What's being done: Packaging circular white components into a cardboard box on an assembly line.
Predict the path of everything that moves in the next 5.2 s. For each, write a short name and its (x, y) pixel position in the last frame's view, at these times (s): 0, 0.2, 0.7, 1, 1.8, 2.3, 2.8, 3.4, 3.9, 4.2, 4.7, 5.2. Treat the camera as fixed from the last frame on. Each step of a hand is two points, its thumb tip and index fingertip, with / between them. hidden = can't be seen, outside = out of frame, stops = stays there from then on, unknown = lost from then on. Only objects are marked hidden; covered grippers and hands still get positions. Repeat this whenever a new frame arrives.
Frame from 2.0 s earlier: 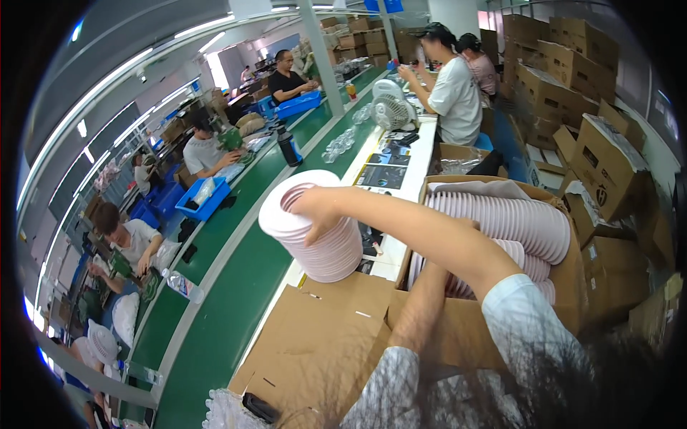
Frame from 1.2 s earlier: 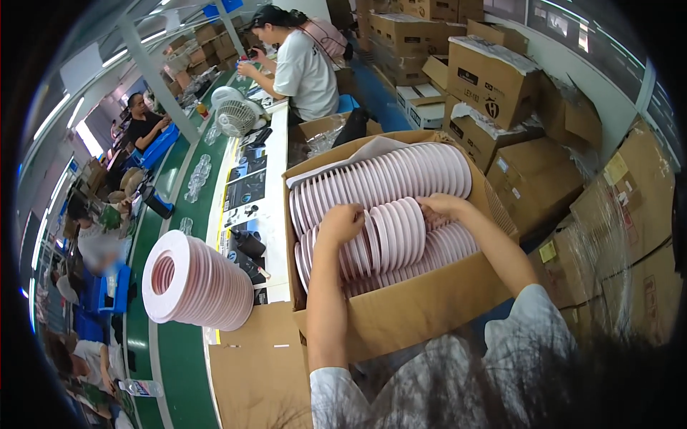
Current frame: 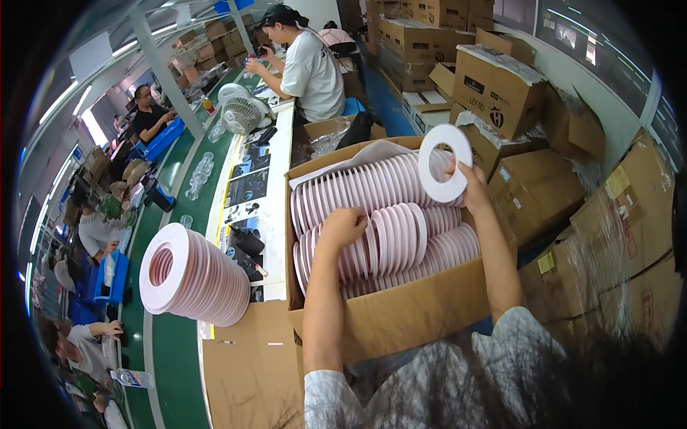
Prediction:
white plastic ring: (444, 163) (447, 166) (434, 166) (434, 149) (219, 145) (164, 254) (161, 266) stops
left hand: (364, 219)/(362, 217) (365, 219)/(363, 218) (364, 222)/(362, 221) (355, 218)/(354, 217) (360, 218)/(358, 211) (350, 215)/(332, 187) (331, 219)/(313, 193) (348, 218)/(333, 191) (366, 214)/(364, 212) (350, 192)/(346, 190) (103, 302)/(110, 297) (141, 297)/(150, 272)
right hand: (459, 161)/(448, 165) (459, 166)/(453, 165) (454, 180)/(446, 174) (451, 163)/(444, 155) (232, 129)/(230, 134) (168, 229)/(171, 204) (205, 288)/(169, 270) (211, 278)/(177, 271) (360, 153)/(353, 159) (416, 169)/(406, 170) (193, 211)/(185, 212) (205, 230)/(197, 227)

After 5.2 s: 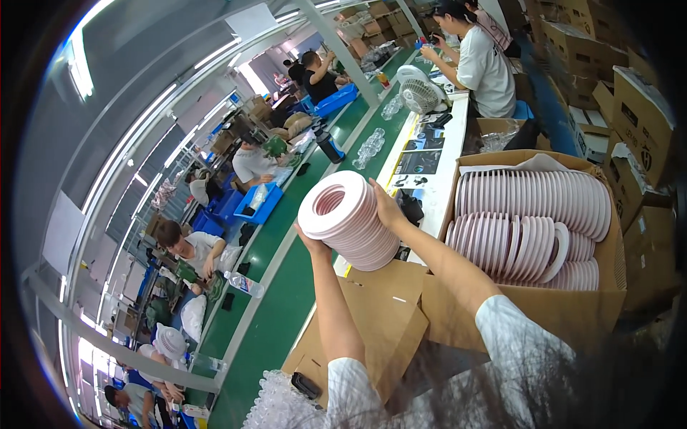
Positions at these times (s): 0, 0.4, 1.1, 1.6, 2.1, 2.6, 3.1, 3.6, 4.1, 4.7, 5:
white plastic ring: (556, 252) (556, 252) (556, 252) (556, 252) (556, 252) (556, 252) (558, 257) (563, 255) (591, 224) (591, 194) (597, 165)
left hand: (295, 222)/(311, 205) (288, 224)/(303, 205) (291, 206)/(311, 192) (318, 191)/(309, 178) (502, 216)/(505, 212) (493, 216)/(494, 212) (502, 218)/(502, 213) (505, 218)/(505, 215) (508, 220)/(507, 220) stops
right hand: (378, 185)/(370, 181) (381, 183)/(370, 179) (377, 167)/(362, 167) (489, 202)/(483, 197) (506, 166)/(505, 163) (540, 203)/(541, 202) (560, 233)/(567, 225) (576, 256)/(574, 250) (601, 217)/(596, 208) (606, 191)/(601, 182) (604, 180)/(602, 167)

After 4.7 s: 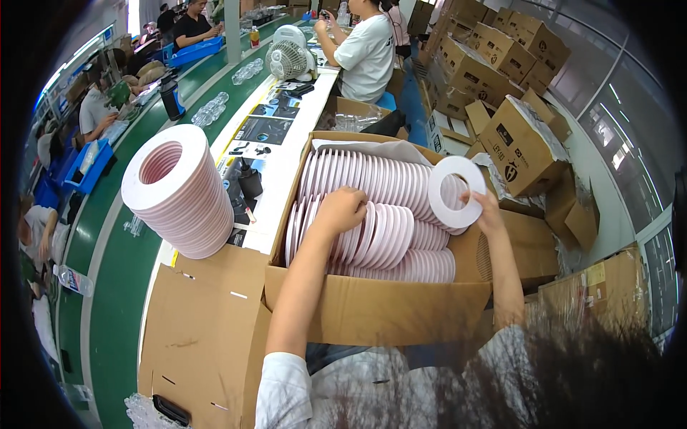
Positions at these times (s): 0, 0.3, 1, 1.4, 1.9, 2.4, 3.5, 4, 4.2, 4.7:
white plastic ring: (456, 192) (470, 168) (464, 184) (476, 167) (445, 187) (400, 118) (162, 159) stops
left hand: (362, 206)/(362, 204) (362, 207)/(362, 205) (366, 204)/(365, 202) (366, 203)/(366, 201) (362, 200)/(362, 198) (360, 204)/(359, 202) (360, 202)/(357, 182) (355, 205)/(357, 202) stops
right hand: (474, 192)/(468, 183) (474, 182)/(472, 170) (472, 184)/(468, 176) (482, 173)/(477, 170) (457, 199)/(451, 193) (408, 127)/(404, 125) (213, 128)/(224, 111) (418, 232)/(413, 222) (413, 234)/(408, 224) (399, 222)/(397, 225)

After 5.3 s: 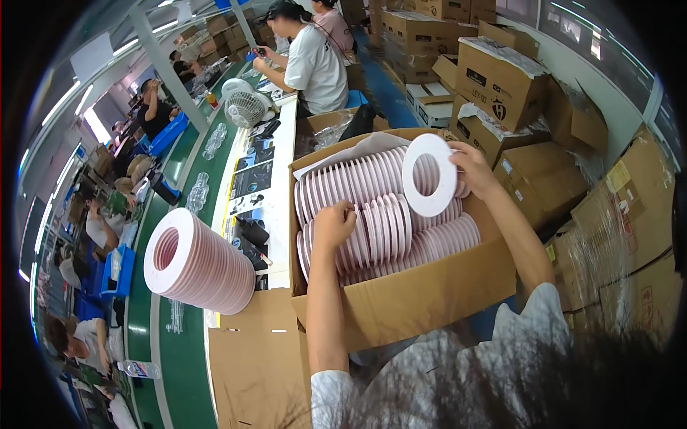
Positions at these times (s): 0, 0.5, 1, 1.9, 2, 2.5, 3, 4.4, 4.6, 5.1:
white plastic ring: (429, 175) (432, 149) (438, 161) (421, 153) (435, 129) (214, 141) (162, 250) stops
white plastic ring: (404, 225) (404, 225) (404, 225) (404, 225) (404, 225) (404, 225) hidden (440, 195) (447, 202) (438, 189)
left hand: (350, 211)/(350, 208) (354, 211)/(353, 209) (352, 211)/(352, 210) (355, 212)/(355, 208) (360, 208)/(359, 204) (359, 209)/(356, 206) (356, 208)/(341, 188) (347, 214)/(346, 210) (352, 213)/(351, 210) (356, 212)/(353, 210)
right hand: (453, 153)/(445, 146) (472, 152)/(454, 143) (440, 159)/(436, 163) (438, 158)/(434, 157) (440, 158)/(437, 158) (250, 119)/(247, 115) (171, 213)/(181, 205) (442, 182)/(444, 177) (450, 175)/(451, 170) (438, 175)/(432, 175)

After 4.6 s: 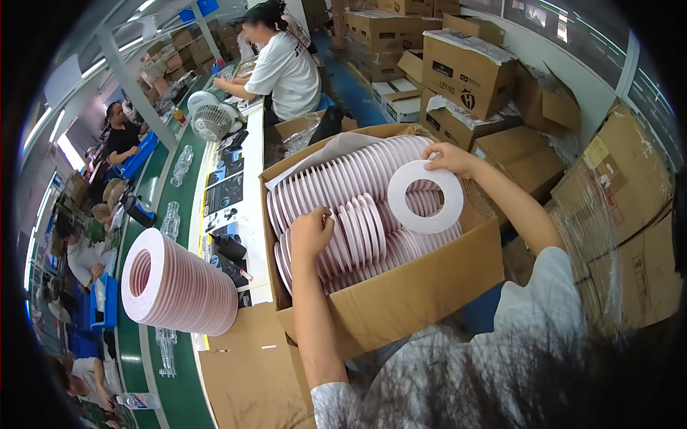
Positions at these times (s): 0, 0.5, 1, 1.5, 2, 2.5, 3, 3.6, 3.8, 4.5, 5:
white plastic ring: (425, 196) (414, 185) (422, 130) (393, 163) (388, 117) (127, 234) (132, 283) (139, 273) stops
white plastic ring: (378, 226) (378, 226) (378, 226) (378, 226) (378, 226) hidden hidden (377, 226) (375, 225) (390, 159) (412, 136)
left hand: (329, 218)/(327, 214) (332, 217)/(330, 214) (330, 218)/(330, 214) (327, 219)/(326, 214) (335, 219)/(334, 216) (330, 217)/(328, 207) (329, 214)/(317, 195) (327, 218)/(327, 215) stops
right hand: (425, 169)/(425, 164) (413, 171)/(407, 172) (431, 135)/(429, 130) (416, 161)/(407, 157) (401, 131)/(396, 121) (144, 186)/(145, 194) (151, 225)/(160, 220) (376, 202)/(380, 211) (371, 205)/(374, 214) (412, 161)/(396, 148) (425, 153)/(417, 142)

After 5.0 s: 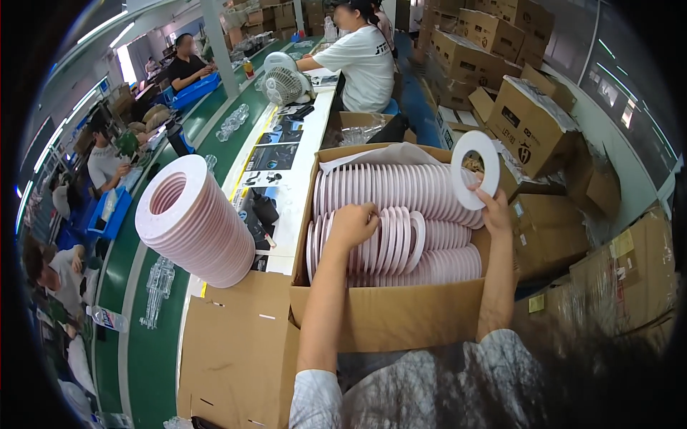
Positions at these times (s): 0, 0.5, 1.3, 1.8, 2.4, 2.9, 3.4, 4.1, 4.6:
white plastic ring: (474, 171) (491, 135) (451, 166) (178, 147) (163, 194) stops
white plastic ring: (415, 241) (415, 241) (415, 241) hidden hidden (421, 244) (454, 227) (457, 196) (473, 184)
left hand: (374, 217)/(373, 216) (375, 215)/(375, 212) (380, 221)/(380, 217) (379, 216)/(379, 205) (357, 220)/(356, 211) (371, 219)/(371, 215) stops
right hand: (480, 190)/(475, 177) (486, 167)/(487, 152) (458, 179)/(451, 171) (199, 116)/(207, 105) (216, 162)/(226, 164) (439, 241)/(427, 239) (456, 212)/(450, 211) (453, 179)/(450, 176) (479, 180)/(474, 174)

